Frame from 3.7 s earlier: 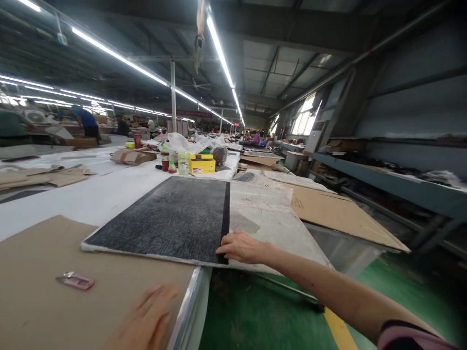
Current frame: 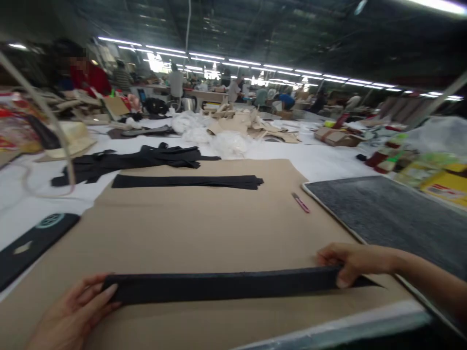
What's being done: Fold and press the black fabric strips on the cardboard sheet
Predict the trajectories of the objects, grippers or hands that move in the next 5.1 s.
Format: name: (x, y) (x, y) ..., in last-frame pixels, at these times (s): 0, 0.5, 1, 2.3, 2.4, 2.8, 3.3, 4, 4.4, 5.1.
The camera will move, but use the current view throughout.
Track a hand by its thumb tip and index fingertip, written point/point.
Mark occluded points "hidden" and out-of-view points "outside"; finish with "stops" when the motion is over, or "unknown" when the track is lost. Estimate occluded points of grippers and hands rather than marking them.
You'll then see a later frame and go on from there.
long black fabric strip: (233, 286) (219, 288) (216, 285) (209, 287) (208, 287) (213, 286) (241, 279) (238, 275) (242, 276) (250, 276)
right hand: (345, 292)/(331, 281) (196, 262)/(190, 253) (114, 295)/(110, 295) (109, 306)/(99, 302) (109, 308)/(94, 302) (117, 295)/(104, 292) (134, 294)/(139, 295) (146, 299)/(148, 296) (164, 298)/(167, 297) (197, 295)/(196, 294)

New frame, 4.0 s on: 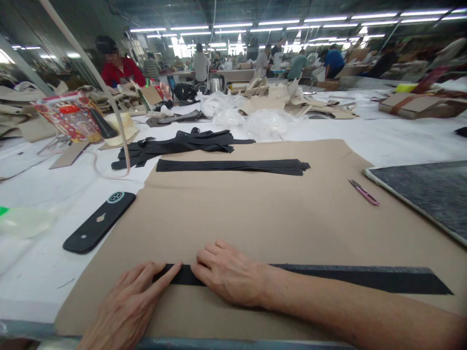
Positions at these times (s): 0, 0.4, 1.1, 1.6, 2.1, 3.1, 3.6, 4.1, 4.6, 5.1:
long black fabric strip: (296, 269) (300, 271) (308, 272) (341, 276) (290, 285) (334, 290) (373, 296) (346, 289) (310, 286) (306, 291)
left hand: (154, 287)/(180, 265) (151, 289)/(183, 268) (153, 290)/(188, 270) unknown
right hand: (201, 277)/(202, 274) (218, 280)/(220, 279) (251, 283)/(249, 281) (285, 284)/(282, 285) (303, 287)/(299, 285) (374, 293)/(366, 293) (399, 295)/(381, 289) (389, 300)/(387, 285) (363, 277)/(364, 279) (338, 271)/(346, 280)

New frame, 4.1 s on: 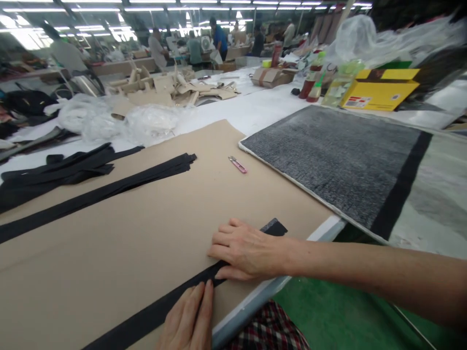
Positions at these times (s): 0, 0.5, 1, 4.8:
long black fabric strip: (171, 300) (141, 321) (143, 327) (181, 300)
right hand: (217, 276)/(220, 260) (192, 271)/(197, 271) (173, 280)/(183, 283) (215, 278)/(210, 273)

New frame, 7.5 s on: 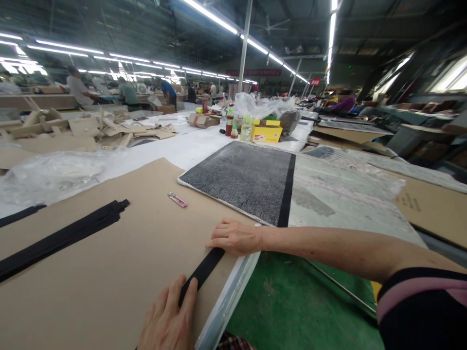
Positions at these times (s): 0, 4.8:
right hand: (218, 247)/(209, 247) (296, 227)/(286, 222)

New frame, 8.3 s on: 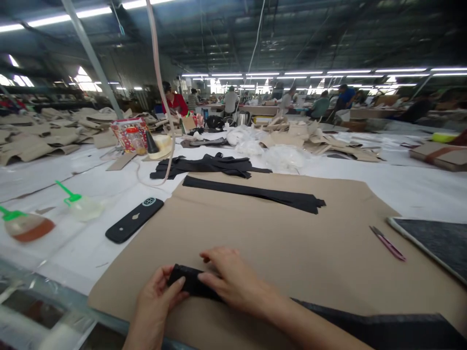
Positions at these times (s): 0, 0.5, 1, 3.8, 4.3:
long black fabric strip: (310, 310) (278, 304) (276, 308) (324, 321) (332, 327)
left hand: (187, 275)/(178, 270) (154, 321)/(172, 301) (152, 326)/(169, 302) unknown
right hand: (202, 276)/(199, 259) (182, 286)/(180, 279) (185, 290)/(181, 283) (320, 324)/(302, 298) (345, 330)/(324, 298)

